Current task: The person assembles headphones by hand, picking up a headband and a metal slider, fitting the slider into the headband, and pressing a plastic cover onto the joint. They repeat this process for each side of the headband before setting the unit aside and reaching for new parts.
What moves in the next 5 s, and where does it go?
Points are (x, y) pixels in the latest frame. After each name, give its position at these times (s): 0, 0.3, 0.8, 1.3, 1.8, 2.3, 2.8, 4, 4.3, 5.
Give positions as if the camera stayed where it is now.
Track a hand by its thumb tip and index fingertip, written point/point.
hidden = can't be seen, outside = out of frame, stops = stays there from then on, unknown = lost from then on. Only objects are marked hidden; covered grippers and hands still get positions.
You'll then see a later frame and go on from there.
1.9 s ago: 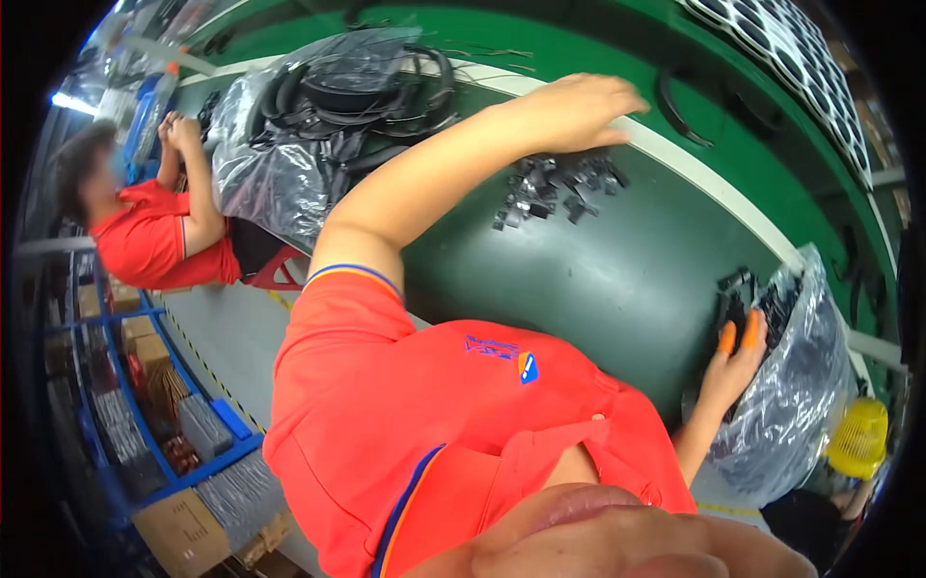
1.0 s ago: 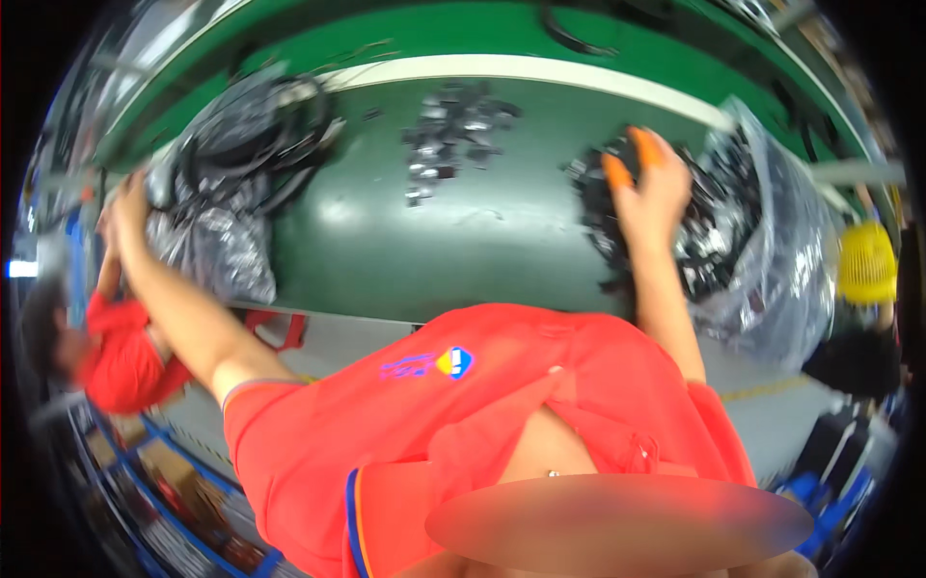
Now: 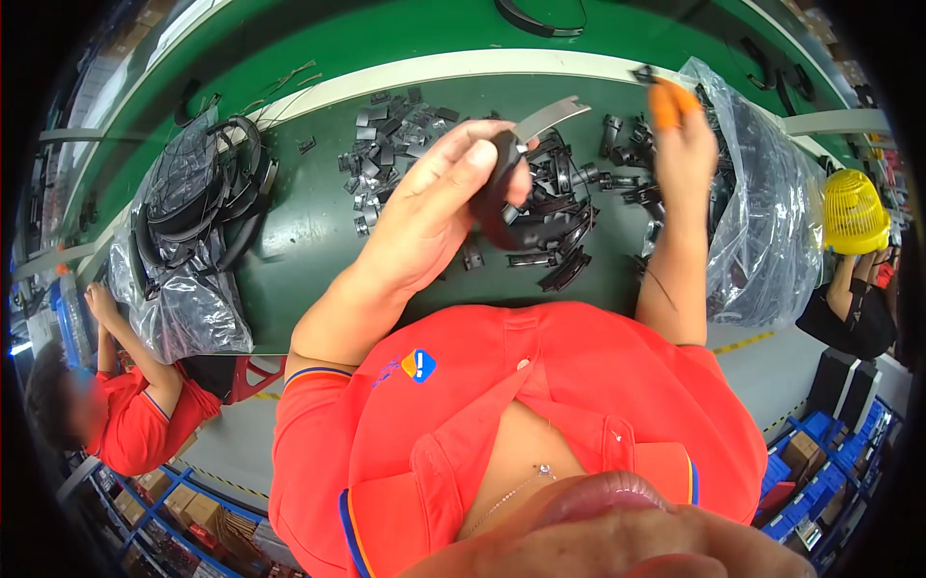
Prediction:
black headphone headband: (499, 224) (516, 208) (526, 234) (525, 237) (524, 242) (521, 213) (535, 230) (329, 267) (235, 245) (511, 181)
curved black slider piece: (647, 77) (609, 152) (556, 162) (566, 168) (573, 172) (563, 172) hidden (445, 202) (368, 134) (507, 98)
small black plastic cover: hidden hidden hidden hidden hidden hidden hidden hidden (455, 114) (576, 151)
left hand: (485, 139)/(526, 138) (500, 147)/(530, 139) (508, 145)/(533, 133) (517, 154)/(542, 159) (522, 159)/(542, 168) (526, 158)/(539, 166) (564, 205)/(553, 194) (190, 215)/(231, 182) (121, 236)/(111, 198) (526, 166)/(523, 121)
right hand: (651, 97)/(655, 84) (629, 173)/(631, 129) (602, 147)/(575, 133) (648, 152)/(568, 143) (625, 159)/(607, 143) (632, 160)/(583, 145) (585, 175)/(567, 167) (454, 75)/(439, 70) (461, 110)/(453, 96) (608, 138)/(594, 120)

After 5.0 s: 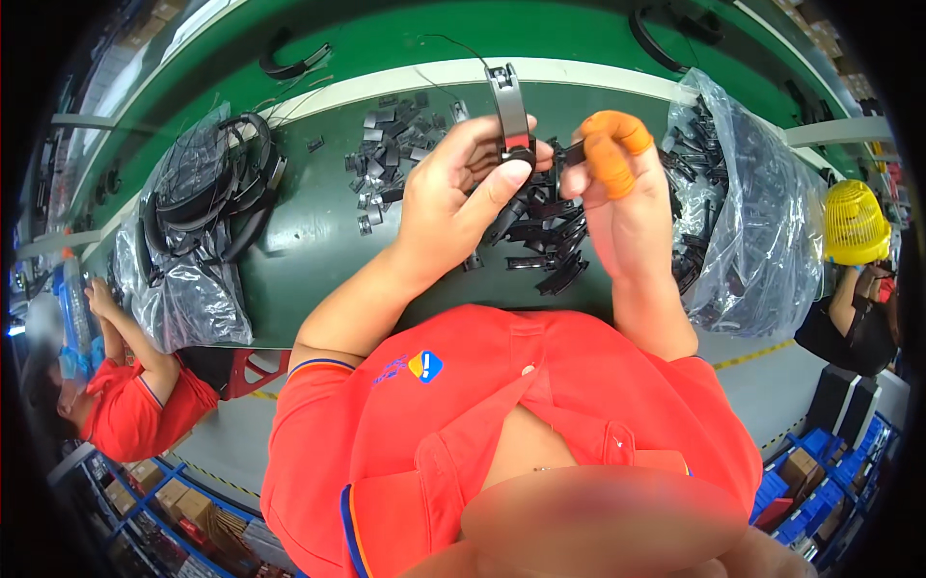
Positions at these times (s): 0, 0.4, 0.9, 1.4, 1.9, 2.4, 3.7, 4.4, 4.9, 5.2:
black headphone headband: (509, 181) (515, 179) (516, 202) (517, 197) (536, 212) (537, 240) (515, 157) (430, 29) stops
black headphone headband: hidden hidden hidden hidden hidden hidden hidden (146, 235) (175, 216) (136, 215)
curved black slider piece: (508, 101) (518, 109) (563, 139) (581, 155) (587, 172) (587, 213) (576, 130) hidden hidden hidden
curved black slider piece: hidden hidden hidden hidden hidden hidden hidden (649, 176) (604, 176) (631, 178)
small black plastic cover: (573, 153) (547, 165) (558, 181) (568, 196) (577, 211) (572, 239) hidden hidden hidden hidden
left hand: (523, 166)/(522, 124) (535, 181)/(526, 130) (543, 204)/(544, 168) (561, 203)/(563, 176) (558, 201)/(574, 181) (594, 279)/(587, 234) (536, 168)/(541, 149) (240, 134)/(227, 149) (152, 200)/(141, 217) (90, 165)/(103, 133)
right hand: (603, 140)/(590, 123) (576, 159)/(574, 141) (547, 166)/(527, 136) (562, 182)/(541, 158) (559, 217)/(556, 162) (551, 251)/(556, 211) (593, 179)/(595, 138) (649, 187)/(650, 173) (630, 180)/(614, 161) (652, 181)/(641, 153)

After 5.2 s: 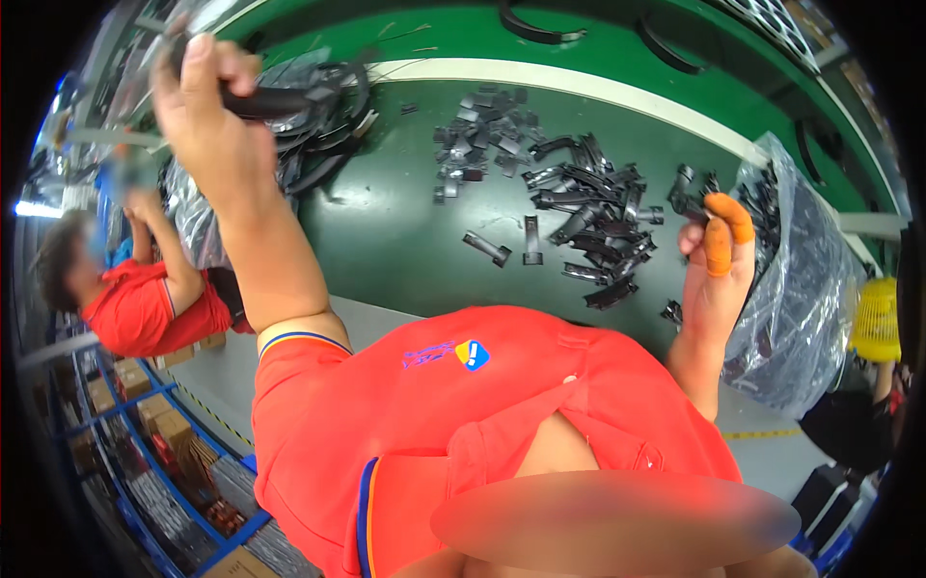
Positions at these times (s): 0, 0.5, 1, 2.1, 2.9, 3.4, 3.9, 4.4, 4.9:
black headphone headband: (239, 101) (623, 196) (624, 226) (619, 233) (625, 217) (609, 245) (603, 238) (380, 84) (448, 95)
curved black slider piece: (697, 214) (671, 198) (655, 193) (657, 200) (652, 217) (653, 240) (640, 236) (507, 52) (559, 82)
left hand: (206, 41)/(225, 21) (614, 163)/(637, 171) (626, 165)/(639, 174) (620, 170)/(631, 181) (636, 205)/(624, 217) (622, 215)/(647, 242) (614, 244)/(632, 242) (283, 54)/(294, 22) (374, 49)/(421, 5)
right hand: (716, 221)/(710, 194) (686, 208)/(684, 181) (659, 202)/(665, 171) (698, 200)/(682, 187) (700, 219)/(655, 194) (680, 216)/(662, 212) (671, 207)/(652, 200) (551, 113)/(546, 98) (542, 124)/(540, 116)

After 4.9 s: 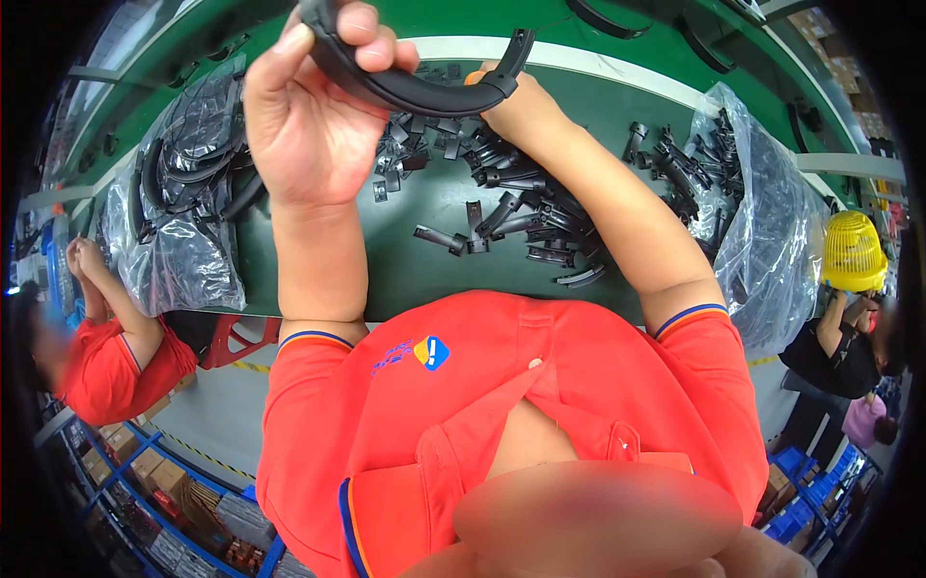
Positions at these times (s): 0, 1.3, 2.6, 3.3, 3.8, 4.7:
black headphone headband: (391, 87) (587, 165) (597, 195) (611, 194) (622, 227) (621, 226)
curved black slider piece: (515, 55) (614, 125) (613, 151) (615, 155) (609, 184) (640, 200)
small black plastic cover: hidden hidden hidden (601, 186) (603, 222) hidden
left hand: (289, 44)/outside (599, 186)/(599, 147) (599, 198)/(616, 173) (588, 191)/(598, 172) (591, 235)/(611, 206) (642, 246)/(628, 208)
right hand: (482, 99)/(479, 91) (593, 148)/(583, 123) (593, 176)/(585, 149) (583, 205)/(581, 148) (576, 243)/(580, 189) (596, 218)/(592, 189)

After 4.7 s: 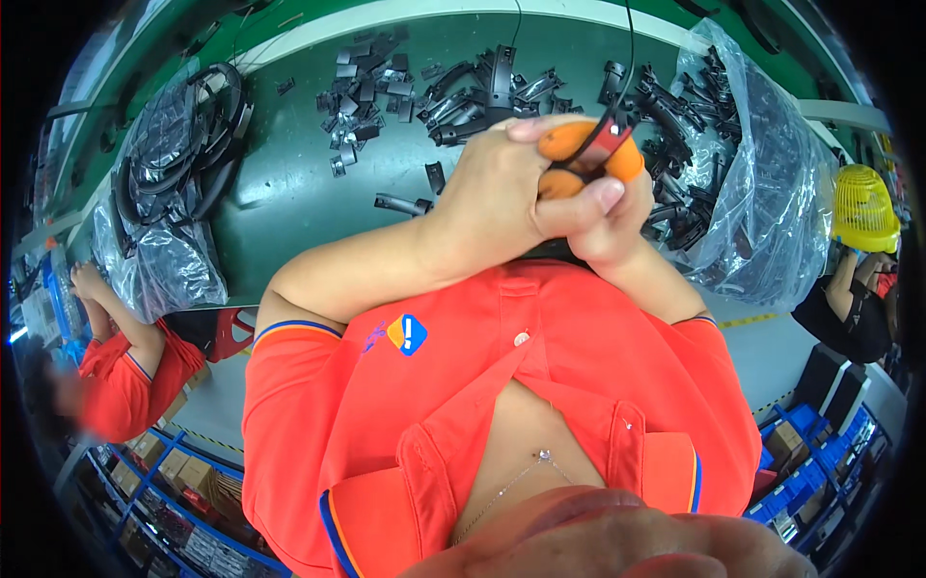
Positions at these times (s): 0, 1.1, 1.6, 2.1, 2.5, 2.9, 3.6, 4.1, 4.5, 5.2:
black headphone headband: (564, 173) (535, 163) (580, 142) outside stops
black headphone headband: hidden hidden hidden (227, 15) outside outside (508, 120) (529, 169) (525, 170) (520, 159)
curved black slider piece: (603, 142) (593, 103) (594, 114) hidden hidden hidden hidden hidden hidden hidden
curved black slider piece: hidden hidden hidden hidden hidden (621, 73) (598, 103) (557, 98) (565, 100) (570, 101)
left hand: (610, 196)/(592, 153) (577, 207)/(583, 172) (589, 193)/(581, 162) outside outside outside (460, 55)/(512, 47) (508, 74)/(545, 73) (510, 82)/(537, 97) (520, 87)/(536, 97)
right hand: (551, 168)/(545, 134) (572, 156)/(544, 113) (565, 140)/(542, 106) (612, 101)/(620, 66) (622, 77)/(624, 58) (651, 81)/(648, 63) (641, 92)/(618, 67) (604, 92)/(579, 72) (638, 75)/(580, 53) (622, 85)/(591, 82)

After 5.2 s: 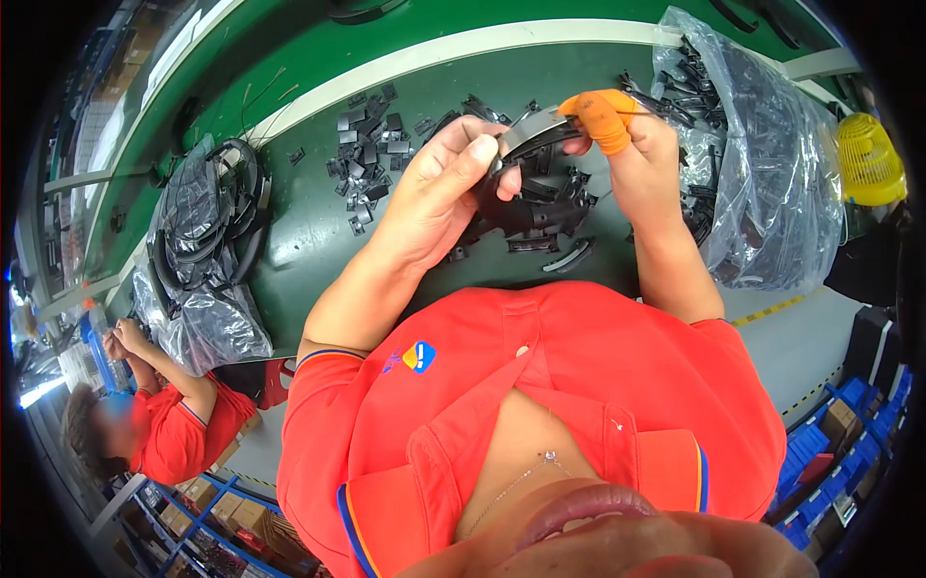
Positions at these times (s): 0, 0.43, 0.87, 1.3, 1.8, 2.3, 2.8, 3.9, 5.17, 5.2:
black headphone headband: (499, 210) (489, 185) (500, 200) (499, 206) (475, 222) (236, 178) (229, 203) (491, 158) (532, 184) (533, 191)
curved black slider piece: (541, 140) (535, 155) (537, 166) (540, 177) (522, 179) (349, 94) (340, 114) (517, 98) (536, 150) (540, 158)
small black plastic cover: hidden hidden hidden hidden hidden (420, 116) hidden (514, 150) (530, 182) (531, 190)
left hand: (489, 141)/(510, 144) (493, 138)/(515, 160) (520, 169)/(512, 173) (515, 214)/(528, 172) (485, 203)/(519, 196) (198, 123)/(227, 67) (230, 122)/(263, 68) (513, 170)/(513, 125) (561, 217)/(544, 171) (565, 222)/(545, 172)
right hand: (586, 111)/(562, 113) (595, 125)/(536, 130) (535, 152)/(514, 146) (561, 143)/(537, 145) (553, 124)/(514, 134) (430, 119)/(429, 106) (443, 111)/(438, 91) (525, 129)/(503, 96) (521, 194)/(515, 151) (522, 199)/(514, 155)

